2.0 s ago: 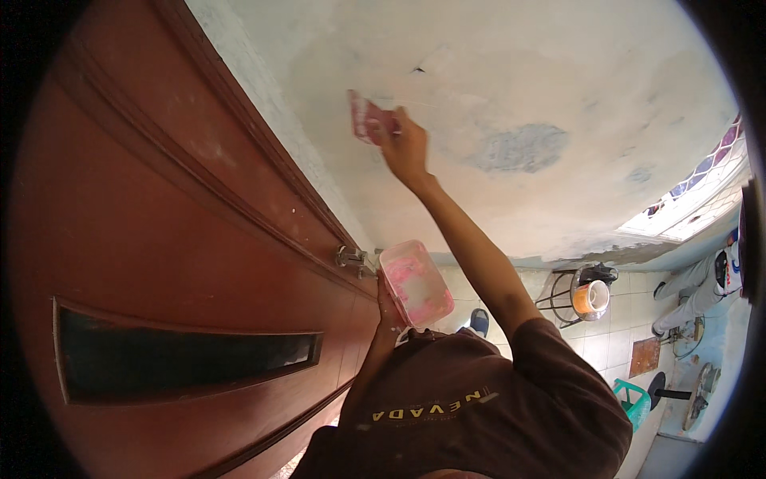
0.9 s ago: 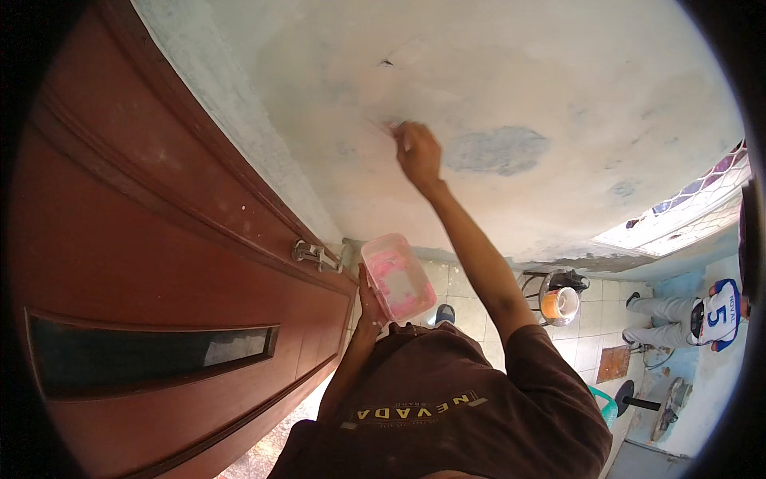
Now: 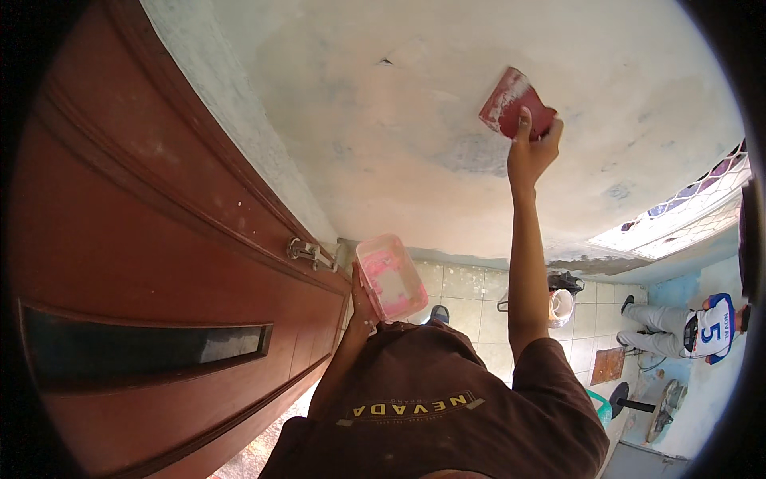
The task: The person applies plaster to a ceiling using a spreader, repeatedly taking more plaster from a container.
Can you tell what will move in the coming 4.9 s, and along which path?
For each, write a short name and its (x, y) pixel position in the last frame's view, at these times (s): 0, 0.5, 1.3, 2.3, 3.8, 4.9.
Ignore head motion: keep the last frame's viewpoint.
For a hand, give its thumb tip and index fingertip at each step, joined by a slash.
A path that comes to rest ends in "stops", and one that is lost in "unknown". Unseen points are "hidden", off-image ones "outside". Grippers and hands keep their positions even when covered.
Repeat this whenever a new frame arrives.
red plastic plaster spreader: (515, 105) (355, 141) (449, 109) (475, 89) (418, 162) (446, 48)
pink plastic plaster container: (391, 278) (370, 283) (374, 284) (384, 282) (369, 282) (384, 279)
left hand: (353, 263)/(388, 252) (333, 267)/(367, 258) (337, 266)/(374, 258) (347, 265)/(380, 254) (338, 267)/(369, 260) (344, 264)/(379, 252)
right hand: (520, 107)/(531, 112) (367, 148)/(366, 142) (466, 113)/(467, 106) (486, 98)/(483, 88) (425, 166)/(426, 165) (466, 55)/(469, 51)

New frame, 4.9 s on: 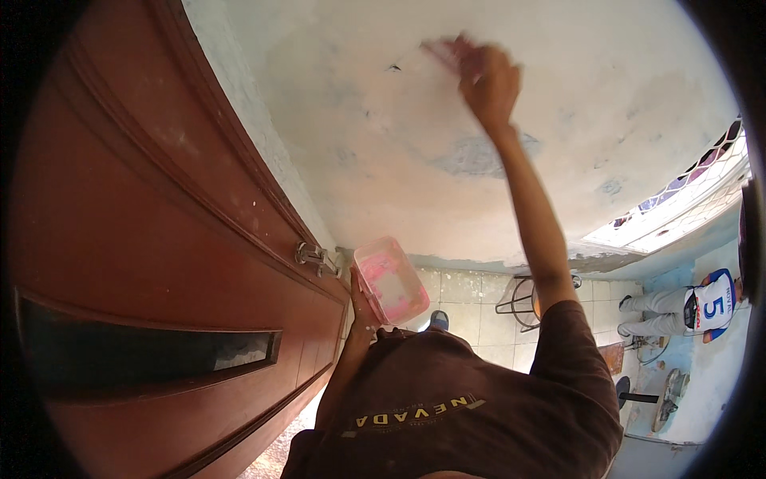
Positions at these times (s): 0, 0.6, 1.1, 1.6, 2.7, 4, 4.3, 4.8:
red plastic plaster spreader: (451, 55) (401, 125) (367, 99) outside (347, 142) (495, 123) (450, 246) (494, 267)
pink plastic plaster container: (391, 281) (372, 285) (366, 288) (366, 292) (366, 294) (392, 278) (409, 278) (455, 289)
left hand: (351, 268)/(385, 255) (332, 266)/(365, 255) (331, 269)/(364, 262) (327, 272)/(358, 263) (333, 275)/(367, 269) (353, 264)/(384, 250) (371, 258)/(404, 247) (420, 262)/(446, 254)
right hand: (470, 61)/(474, 57) (414, 130)/(413, 130) (383, 101)/(381, 101) outside (357, 144)/(359, 142) (516, 126)/(519, 122) (462, 228)/(460, 222) (496, 252)/(497, 242)

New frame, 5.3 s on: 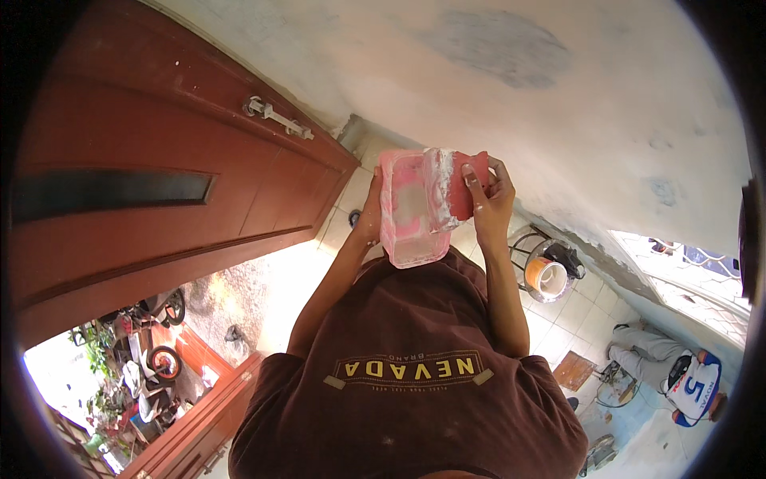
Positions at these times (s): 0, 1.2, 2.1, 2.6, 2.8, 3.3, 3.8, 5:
red plastic plaster spreader: (456, 187) (515, 192) (401, 154) (397, 138) (378, 122) (291, 11) (540, 12) outside
pink plastic plaster container: (412, 208) (411, 200) (386, 193) (366, 184) (341, 168) (313, 161) (306, 173) (311, 159)
left hand: (374, 166)/(415, 168) (369, 176)/(406, 170) (343, 162)/(377, 151) (330, 162)/(356, 147) (303, 153)/(333, 137) (278, 141)/(312, 130) (279, 151)/(306, 146) (288, 138)/(317, 130)
right hand: (468, 168)/(474, 160) (499, 179)/(479, 170) (429, 148)/(432, 166) (420, 132)/(419, 137) (400, 115)/(393, 106) (307, 11)/(291, 5) (520, 35)/(525, 1) outside

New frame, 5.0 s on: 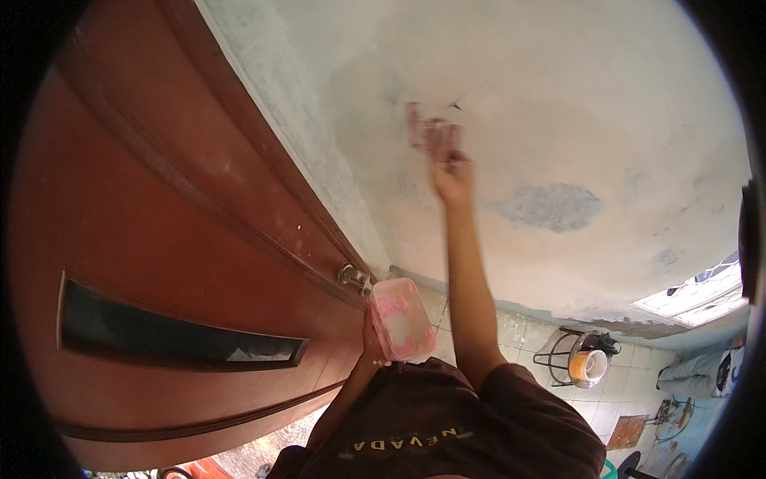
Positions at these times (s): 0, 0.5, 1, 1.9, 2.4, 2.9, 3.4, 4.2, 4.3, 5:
red plastic plaster spreader: (431, 132) (412, 170) (611, 186) (457, 201) (643, 150) (522, 100) (430, 194) (467, 187) (462, 188) (471, 195)
pink plastic plaster container: (401, 320) (403, 325) (413, 313) (423, 306) (427, 304) (416, 318) (431, 315) stops
left hand: (377, 300)/(403, 292) (372, 305)/(402, 298) (386, 305)/(414, 296) (388, 293)/(416, 282) (402, 279)/(432, 275) (404, 290)/(424, 297) (409, 286)/(438, 288) stops
right hand: (465, 147)/(453, 127) (441, 181)/(431, 168) (611, 220)/(608, 191) (475, 195)/(468, 191) (640, 195)/(633, 151) (558, 110)/(540, 87) (438, 187)/(424, 185) (491, 177)/(475, 170) (475, 178)/(461, 170) (503, 190)/(489, 181)

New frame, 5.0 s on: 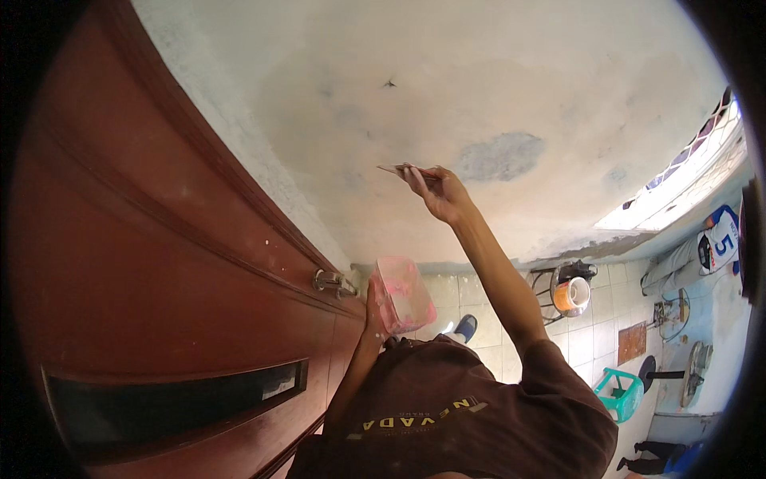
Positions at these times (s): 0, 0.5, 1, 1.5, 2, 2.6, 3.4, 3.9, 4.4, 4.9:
red plastic plaster spreader: (407, 172) (529, 65) (424, 110) (390, 175) (490, 53) (506, 19) (444, 27) (393, 143) (457, 120) (454, 30)
pink plastic plaster container: (402, 296) (410, 292) (428, 287) (423, 289) (414, 291) (400, 289) (392, 298) (388, 297) (392, 293) (392, 291)
left hand: (373, 275)/(400, 267) (381, 276)/(405, 265) (397, 276)/(412, 262) (395, 285)/(405, 268) (386, 280)/(402, 270) (368, 273)/(397, 261) stops
right hand: (436, 158)/(420, 154) (556, 91)/(540, 70) (454, 106)/(434, 92) (399, 158)/(382, 157) (529, 90)/(491, 58) (545, 40)/(531, 13) (483, 42)/(458, 19) (420, 139)/(402, 136) (474, 118)/(466, 117) (481, 51)/(465, 39)

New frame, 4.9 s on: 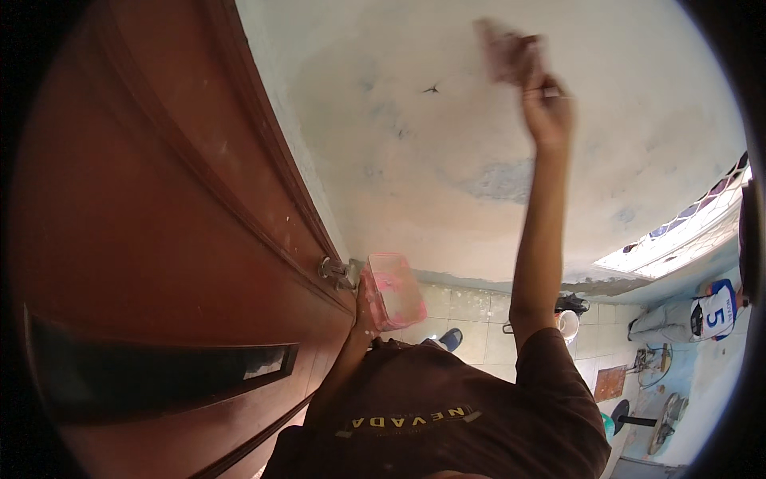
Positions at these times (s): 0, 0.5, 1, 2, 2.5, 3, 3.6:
red plastic plaster spreader: (506, 54) (386, 195) (559, 76) (401, 123) (504, 58) (411, 155) (426, 197)
pink plastic plaster container: (394, 291) (389, 295) (383, 308) (381, 297) (394, 296) stops
left hand: (368, 270)/(393, 266) (364, 272)/(391, 267) (353, 289)/(378, 282) (356, 279)/(379, 271) (372, 276)/(393, 271) (377, 274)/(393, 273) (372, 279)/(398, 276)
right hand: (528, 79)/(514, 64) (401, 190)/(391, 193) (563, 110)/(549, 74) (424, 125)/(403, 109) (527, 90)/(504, 59) (436, 157)/(421, 147) (447, 194)/(435, 189)

